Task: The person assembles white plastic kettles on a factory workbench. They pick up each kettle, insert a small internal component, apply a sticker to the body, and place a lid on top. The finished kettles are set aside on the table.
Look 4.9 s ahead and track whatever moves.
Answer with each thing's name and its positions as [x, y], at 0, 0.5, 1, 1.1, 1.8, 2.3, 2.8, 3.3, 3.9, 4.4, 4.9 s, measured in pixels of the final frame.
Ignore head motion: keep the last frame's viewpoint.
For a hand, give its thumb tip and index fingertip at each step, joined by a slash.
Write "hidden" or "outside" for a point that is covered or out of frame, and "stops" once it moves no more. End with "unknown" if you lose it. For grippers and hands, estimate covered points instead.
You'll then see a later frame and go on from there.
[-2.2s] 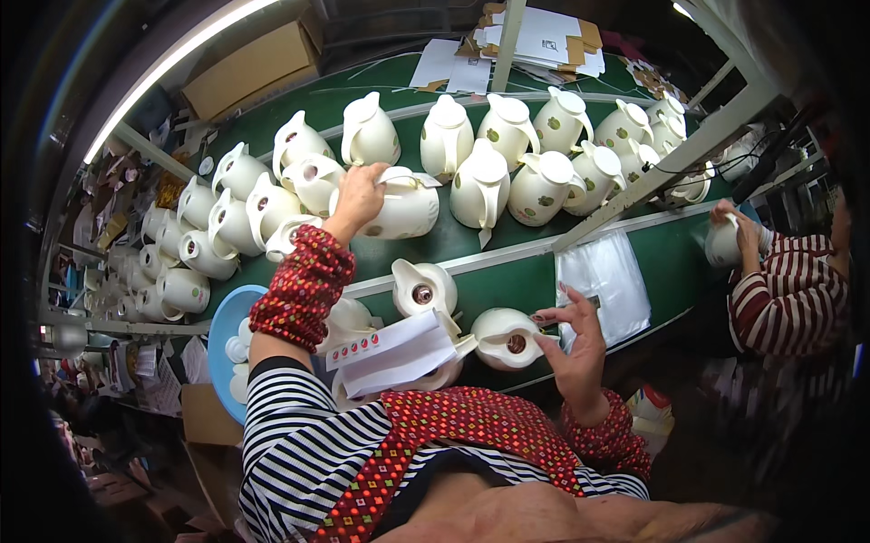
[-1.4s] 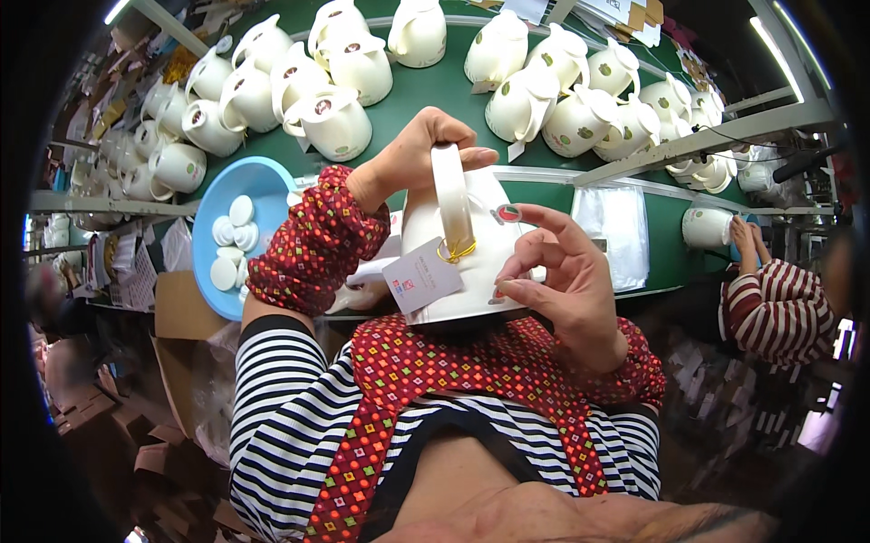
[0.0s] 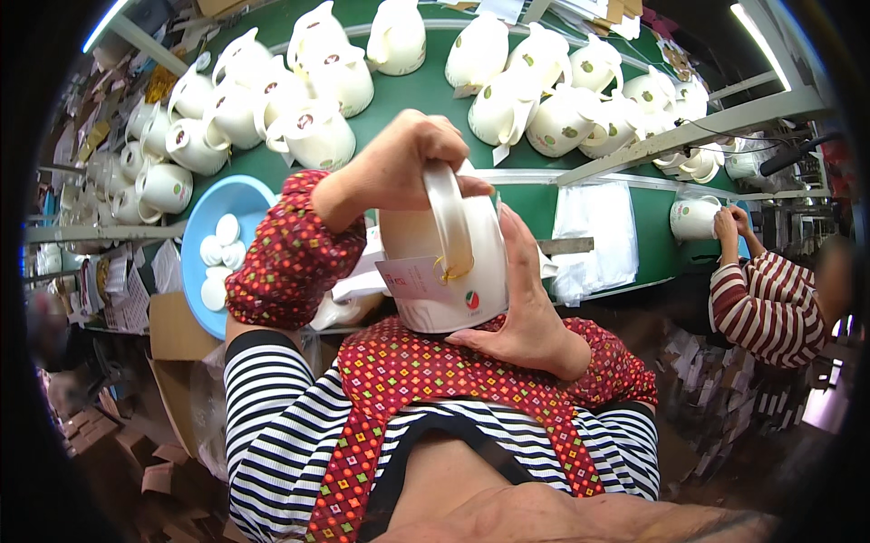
white lidded kettle: [442, 258] [433, 102] [446, 108] stops
white lidded kettle: [397, 37] [397, 37] [397, 37] [388, 36] [397, 10] [437, 235] [434, 249] [435, 248] [419, 242] [425, 250] [405, 26]
red and green sticker: hidden hidden hidden hidden hidden [459, 310] [448, 309] [438, 303] [436, 290] hidden hidden
left hand: [478, 191]/[424, 163] [447, 91]/[453, 89] [413, 35]/[389, 16] [376, 37]/[350, 37] outside [427, 146]/[456, 142] [432, 162]/[454, 157] [422, 160]/[446, 153] [408, 151]/[428, 145] [410, 150]/[432, 145] [402, 8]/[432, 19]
right hand: [454, 335]/[505, 211] [521, 275]/[572, 213] [550, 259]/[557, 246] [545, 261]/[550, 252] [539, 252]/[546, 241] [465, 317]/[469, 306] [452, 324]/[453, 308] [438, 316]/[440, 279] [422, 314]/[425, 278] [423, 285]/[457, 197] [490, 262]/[508, 218]

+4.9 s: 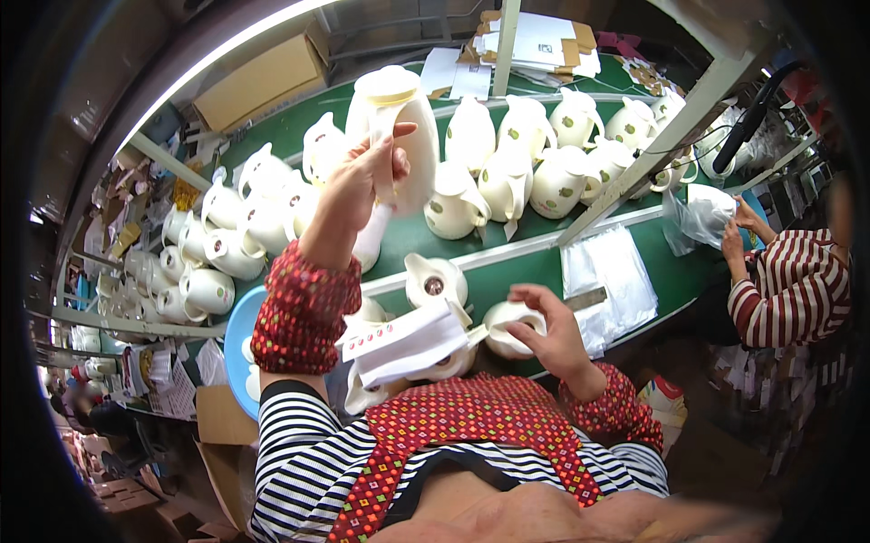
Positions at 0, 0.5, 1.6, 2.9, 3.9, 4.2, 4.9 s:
white lidded kettle: [394, 140] [420, 125] [408, 147] stops
white sticker sheet: [405, 343] [405, 343] [386, 353] [357, 399] [331, 395] [318, 394] [285, 394]
left hand: [386, 128]/[413, 131] [402, 118]/[415, 144] [370, 362]/[343, 335] [349, 377]/[350, 360] [325, 362]/[337, 349] [322, 359]/[330, 350] [318, 358]/[329, 345]
right hand: [506, 332]/[516, 291] [538, 351]/[539, 337] [405, 334]/[396, 316] [382, 372]/[374, 356] [374, 357]/[365, 335] [371, 356]/[363, 349] [355, 358]/[326, 340]

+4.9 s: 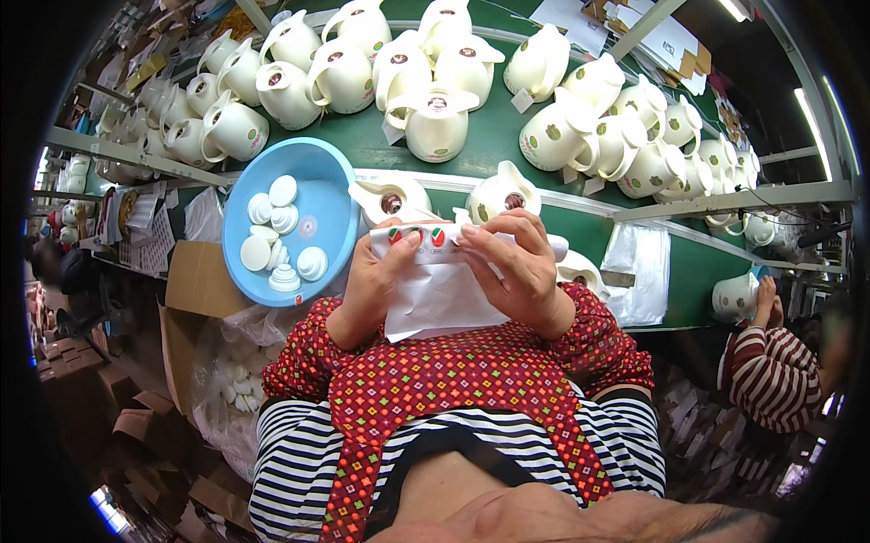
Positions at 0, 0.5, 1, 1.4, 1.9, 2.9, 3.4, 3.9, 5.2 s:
white lidless kettle: [436, 124] [436, 124] [436, 124] [436, 124] [436, 124] [441, 210] [447, 279] [451, 280] [456, 272]
white sticker sheet: [442, 282] [442, 282] [452, 277] [454, 278] [471, 246] stops
red and green sticker: hidden hidden hidden hidden [521, 252] [504, 305] [455, 344] [450, 335] [451, 326]
red and green sticker: hidden hidden hidden hidden [536, 198] [515, 211] hidden hidden hidden
left hand: [417, 239]/[434, 227] [428, 239]/[440, 235] [437, 239]/[448, 240] [420, 220]/[435, 243] [398, 122]/[397, 95] [399, 145]/[439, 140] [449, 192]/[469, 193] [454, 193]/[472, 195] [453, 187]/[467, 189]
right hand: [469, 253]/[468, 220] [457, 248]/[460, 211] [449, 243]/[466, 191] [459, 262]/[498, 202] [527, 257]/[593, 182] [507, 308]/[589, 195] [464, 337]/[477, 280] [462, 327]/[455, 281] [466, 316]/[477, 255]

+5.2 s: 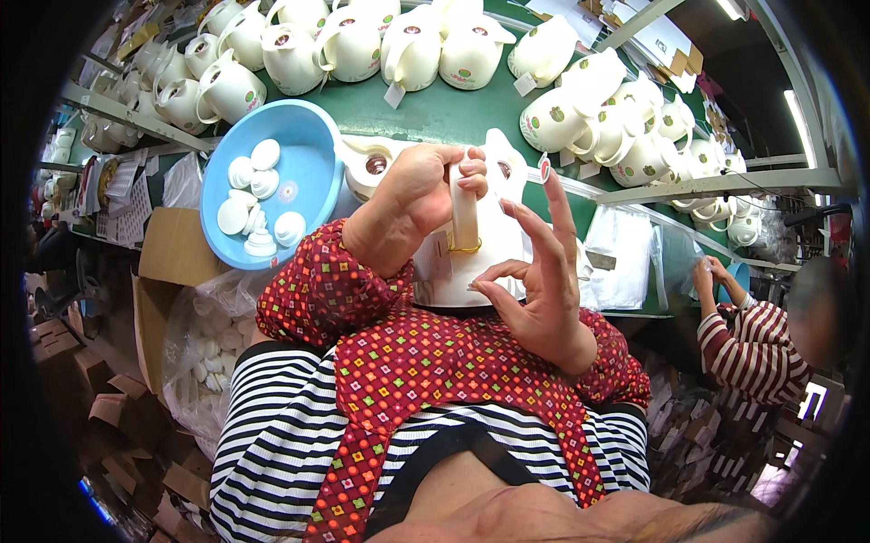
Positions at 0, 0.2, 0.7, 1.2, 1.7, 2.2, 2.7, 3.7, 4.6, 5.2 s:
white lidless kettle: [465, 238] [465, 238] [462, 242] [489, 100] [467, 75] [444, 104] stops
white lidless kettle: [473, 52] [473, 52] [473, 52] [473, 52] [473, 52] [473, 52] [497, 66] [453, 229] [441, 240] [479, 193]
red and green sticker: [473, 285] [470, 282] [468, 274] [464, 161] hidden hidden hidden hidden hidden hidden
red and green sticker: hidden hidden hidden hidden hidden hidden hidden [477, 288] [441, 282] [457, 244]
left hand: [468, 148]/[483, 151] [468, 150]/[483, 153] [465, 156]/[479, 155] [466, 67]/[495, 76] [453, 72]/[449, 98] [440, 36]/[450, 15] [497, 53]/[481, 48] [484, 130]/[508, 137] [474, 133]/[496, 141] [484, 86]/[524, 104]
right hand: [484, 278]/[510, 204] [480, 276]/[497, 204] [470, 270]/[490, 207] [504, 256]/[605, 180] [539, 241]/[608, 196] [551, 231]/[604, 187] [566, 255]/[614, 221] [493, 292]/[529, 195] [454, 281]/[477, 190] [444, 286]/[545, 178]

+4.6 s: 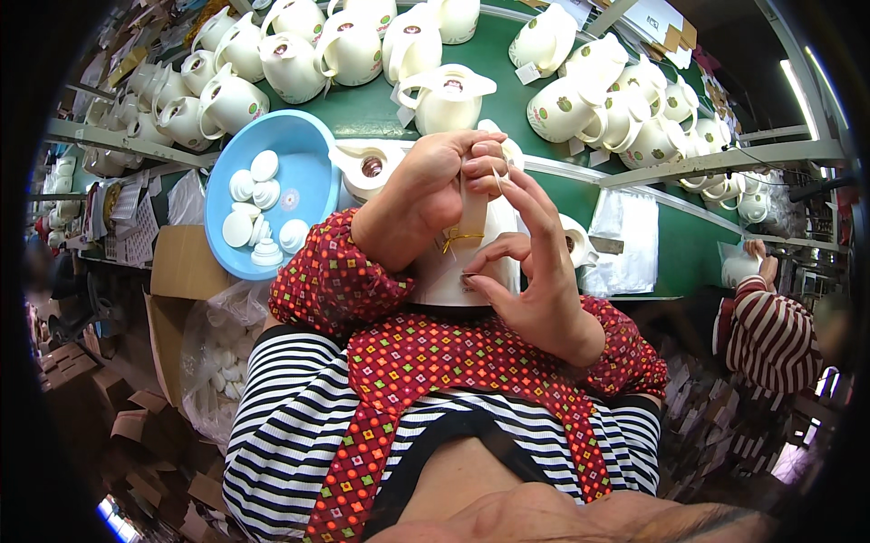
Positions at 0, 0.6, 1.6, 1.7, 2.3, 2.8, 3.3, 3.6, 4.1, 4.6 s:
white lidless kettle: [462, 238] [497, 190] [480, 52] stops
white lidless kettle: [412, 46] [412, 46] [412, 46] [412, 46] [399, 37] [382, 134] [400, 233] [413, 233] [397, 246] [398, 241]
red and green sticker: [468, 280] [479, 241] hidden hidden hidden hidden hidden hidden hidden hidden
red and green sticker: hidden hidden hidden hidden hidden hidden [406, 297] [401, 296] [394, 294] [388, 293]
red and green sticker: hidden hidden hidden hidden hidden hidden [395, 216] [402, 143] [342, 215] hidden
left hand: [487, 128]/[509, 135] [495, 81]/[534, 96] [482, 52]/[461, 65] [466, 44]/[448, 37] [407, 24]/[408, 38] [326, 56]/[333, 64] [390, 135]/[388, 143] [393, 141]/[390, 149] [391, 148]/[387, 157] [386, 149]/[394, 151]
right hand: [479, 278]/[499, 187] [469, 283]/[563, 170] [539, 237]/[592, 191] [536, 232]/[589, 185] [551, 229]/[564, 208] [467, 238]/[493, 143] [414, 308]/[400, 215] [409, 270]/[410, 149] [379, 316]/[353, 208] [401, 289]/[386, 187]

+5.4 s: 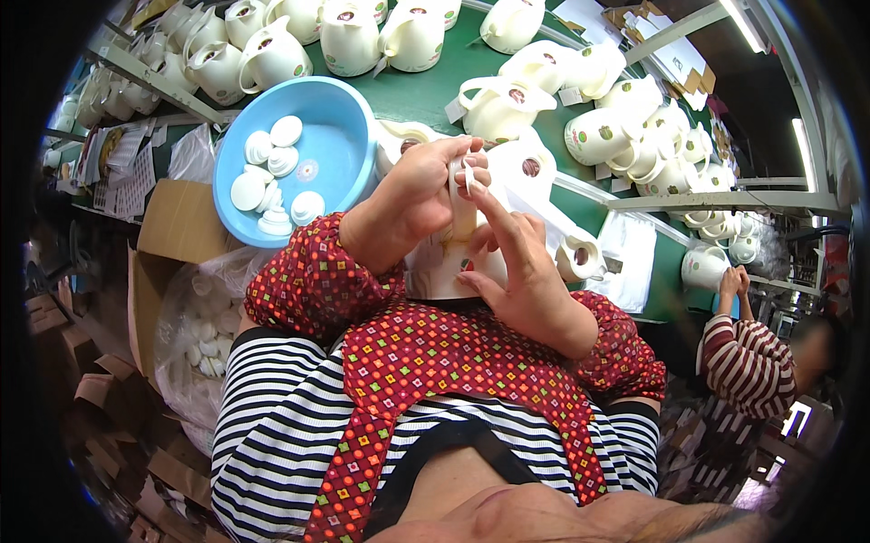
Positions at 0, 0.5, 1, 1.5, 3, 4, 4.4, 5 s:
white lidless kettle: [455, 238] [479, 90] [475, 33] [468, 60] stops
white lidless kettle: [513, 22] [513, 22] [513, 22] [513, 22] [500, 151] [468, 199] [457, 216] [467, 207]
red and green sticker: [468, 267] [452, 157] hidden hidden hidden hidden hidden hidden
red and green sticker: hidden hidden hidden hidden [528, 216] [466, 240] [461, 239] hidden
left hand: [472, 138]/[479, 145] [466, 41]/[499, 71] [472, 18]/[464, 49] [446, 45]/[442, 62] [505, 65]/[526, 77] unknown
right hand: [471, 275]/[476, 181] [487, 274]/[580, 169] [525, 252]/[578, 197] [546, 240]/[574, 206] [538, 216]/[540, 208] [467, 256]/[470, 240] [463, 258]/[462, 225] [456, 230]/[495, 163]

